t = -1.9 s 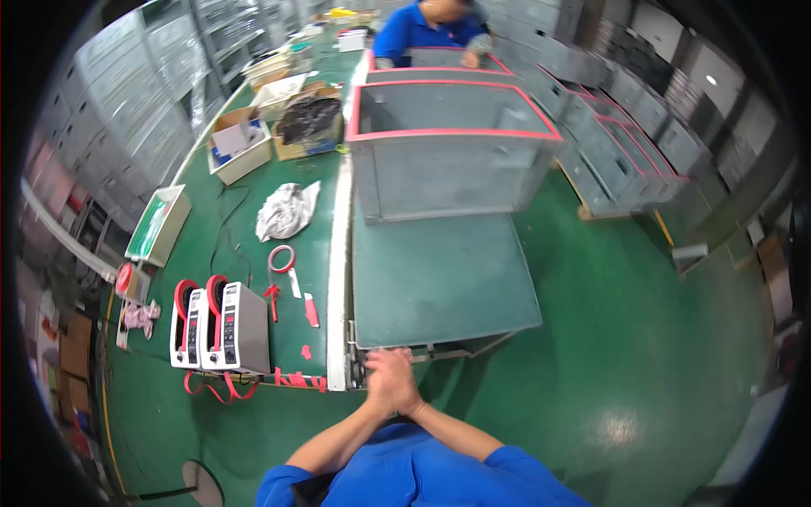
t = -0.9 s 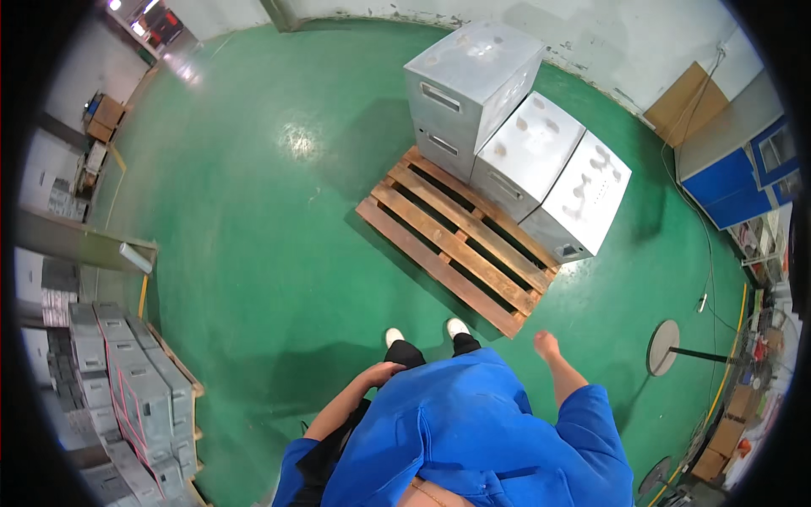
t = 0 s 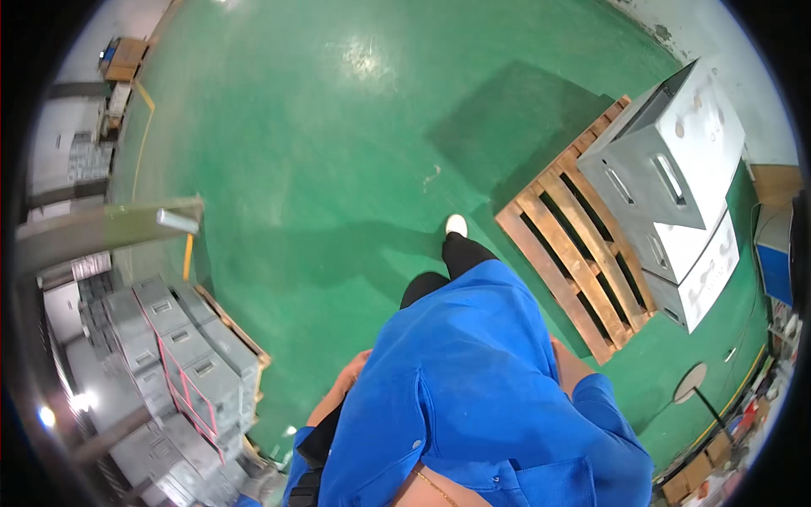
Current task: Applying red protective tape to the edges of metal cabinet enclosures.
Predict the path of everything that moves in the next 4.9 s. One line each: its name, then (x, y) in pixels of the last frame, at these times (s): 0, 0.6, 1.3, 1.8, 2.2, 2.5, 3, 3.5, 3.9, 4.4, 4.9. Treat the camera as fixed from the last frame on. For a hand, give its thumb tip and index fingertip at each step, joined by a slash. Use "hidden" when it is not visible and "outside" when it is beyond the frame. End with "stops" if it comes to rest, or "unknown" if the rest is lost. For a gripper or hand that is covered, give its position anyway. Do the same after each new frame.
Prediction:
gray metal cabinet enclosure: (684, 146) (684, 146) (684, 146) (688, 156) (686, 152) (686, 153) (660, 151) (488, 148) (339, 233) (367, 438) outside
left hand: (383, 363)/(388, 356) (419, 60)/(423, 58) (661, 38)/(665, 43) (713, 108)/(719, 108) (716, 110)/(705, 110) (716, 107)/(706, 112) (718, 129)/(708, 134) (660, 198)/(628, 197) (515, 348)/(469, 325) outside outside
right hand: (542, 354)/(538, 351) (455, 234)/(455, 237) (633, 175)/(628, 179) (668, 195)/(652, 200) (668, 189)/(651, 186) (664, 194)/(645, 192) (610, 188)/(588, 180) (290, 168)/(331, 162) (161, 231)/(196, 232) (201, 409)/(233, 408) outside

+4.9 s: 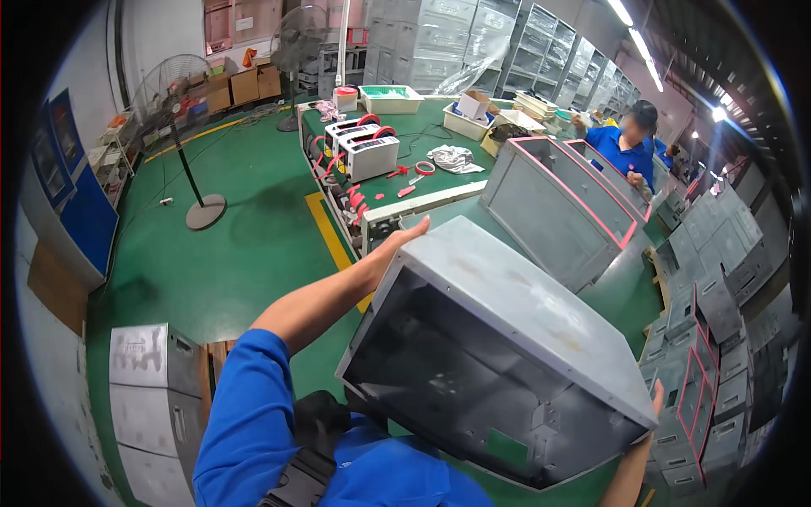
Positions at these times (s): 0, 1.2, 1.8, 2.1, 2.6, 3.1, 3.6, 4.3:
gray metal cabinet enclosure: (497, 355) (495, 292) (491, 258) (494, 252) stops
strip of red tape: hidden (330, 132) (330, 132) (330, 132) (319, 134) (297, 173) (360, 158) (462, 210)
left hand: (426, 216)/(449, 245) (419, 156)/(422, 161) (394, 162)/(403, 164) (409, 155)/(417, 158) (322, 146)/(317, 144) (268, 166)/(268, 170) (346, 187)/(347, 187) (399, 213)/(404, 211)
right hand: (661, 379)/(630, 374) (614, 297)/(601, 301) (556, 366)/(549, 370) (538, 367)/(532, 370) (456, 391)/(452, 396) (388, 348)/(390, 352) (370, 180)/(375, 166) (537, 283)/(538, 281)

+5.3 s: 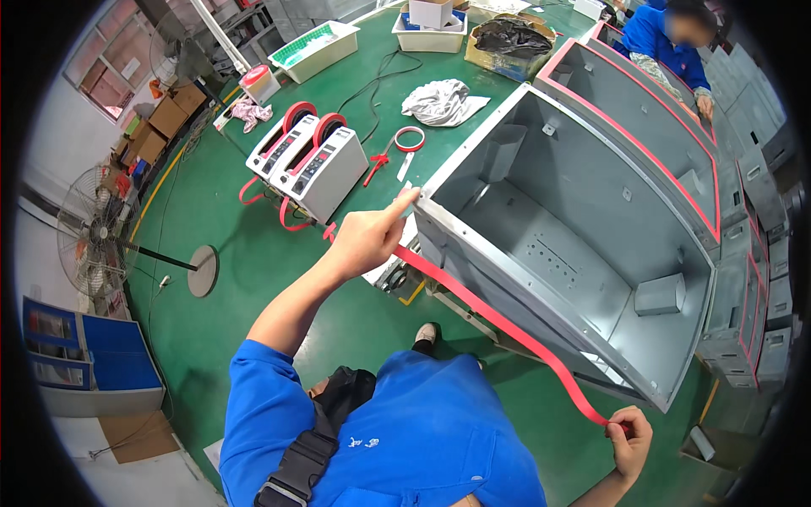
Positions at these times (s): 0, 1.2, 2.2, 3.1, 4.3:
strip of red tape: (513, 330) (580, 391) (633, 360) (626, 359) (621, 357)
left hand: (397, 225)/(415, 188) (377, 250)/(385, 230) (397, 177)/(396, 174) (386, 168)/(382, 167) (388, 165)/(383, 166)
right hand: (609, 425)/(614, 423) (639, 437)/(639, 436) (668, 400)/(668, 402) stops

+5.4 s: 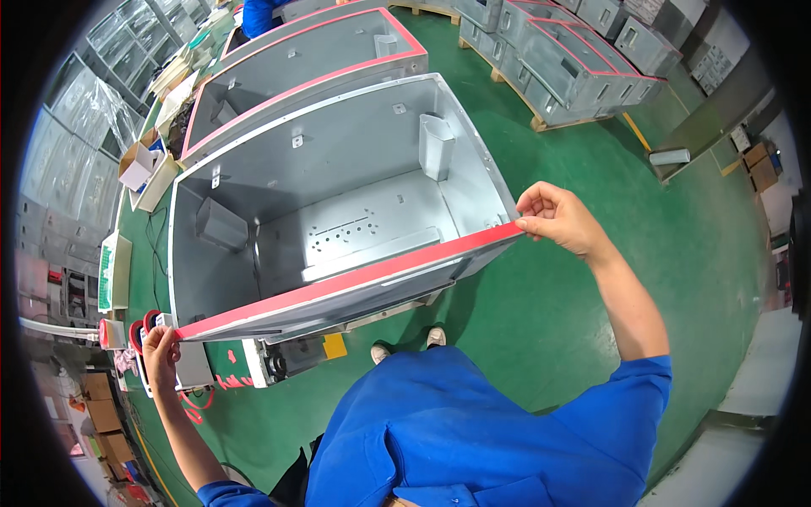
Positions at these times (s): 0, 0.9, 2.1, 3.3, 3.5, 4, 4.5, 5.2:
strip of red tape: (348, 279) (312, 290) (300, 295) (319, 290) (318, 290) (300, 296) (262, 312) (239, 324)
left hand: (168, 329)/(167, 333) (174, 328)/(175, 334) (177, 328)/(177, 334) (176, 328)/(176, 331) (177, 327)/(178, 330) (178, 326)/(179, 329) (183, 324)/(184, 325) (184, 323)/(186, 326)
right hand: (522, 219)/(520, 210) (525, 217)/(526, 206) (528, 214)/(530, 204) (397, 285)/(381, 252) (400, 285)/(382, 250) (405, 279)/(387, 249) (408, 274)/(390, 245) (328, 304)/(305, 274)

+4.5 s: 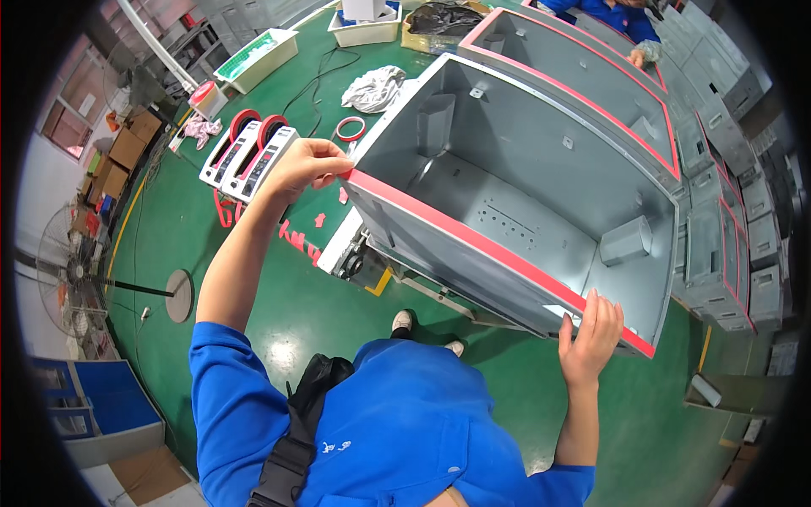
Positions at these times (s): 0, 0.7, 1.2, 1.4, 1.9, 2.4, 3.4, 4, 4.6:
strip of red tape: (499, 253) (493, 245) (494, 242) (492, 241) (493, 241) (486, 240) (501, 274) stops
left hand: (348, 166)/(343, 166) (354, 167)/(349, 170) (356, 168)/(352, 171) (356, 169)/(352, 172) (357, 169)/(353, 172) (337, 167)/(337, 148) (323, 188)/(334, 155) (326, 202)/(338, 160) (328, 210)/(329, 165)
right hand: (571, 316)/(594, 292) (514, 285)/(533, 252) (518, 282)/(533, 249) (517, 281)/(533, 250) (518, 281)/(534, 250) (485, 273)/(494, 235) (631, 373)/(657, 361) (599, 345)/(629, 326) (638, 323)/(662, 299)

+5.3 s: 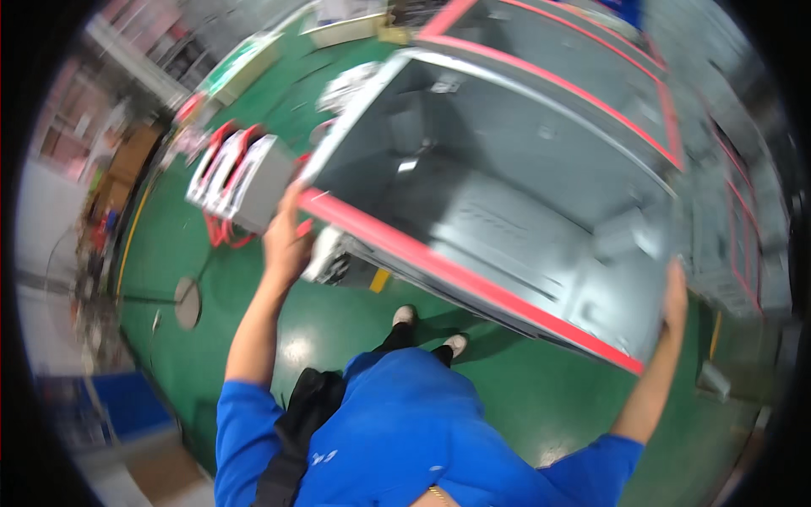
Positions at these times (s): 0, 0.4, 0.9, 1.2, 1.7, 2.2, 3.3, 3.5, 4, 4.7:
red utility knife: (262, 213) (262, 213) (257, 188) (255, 173) (599, 309) (664, 273) (686, 268) (670, 271) (675, 224) (673, 217)
left hand: (303, 229)/(296, 182) (293, 245)/(293, 237) (334, 194)/(331, 194) (279, 161)/(280, 162) (485, 310)/(500, 293) (487, 269)/(497, 252) (490, 260)/(495, 248) (489, 262)/(493, 250) (486, 264)/(494, 250) (490, 268)/(496, 251)
right hand: (665, 273)/(660, 263) (603, 359)/(604, 353) (460, 360)/(463, 358) (463, 361)/(468, 353) (604, 314)/(611, 293) (668, 282)/(669, 288) (676, 268)/(670, 266) (660, 267)/(654, 263) (672, 227)/(670, 221) (673, 220)/(670, 214)

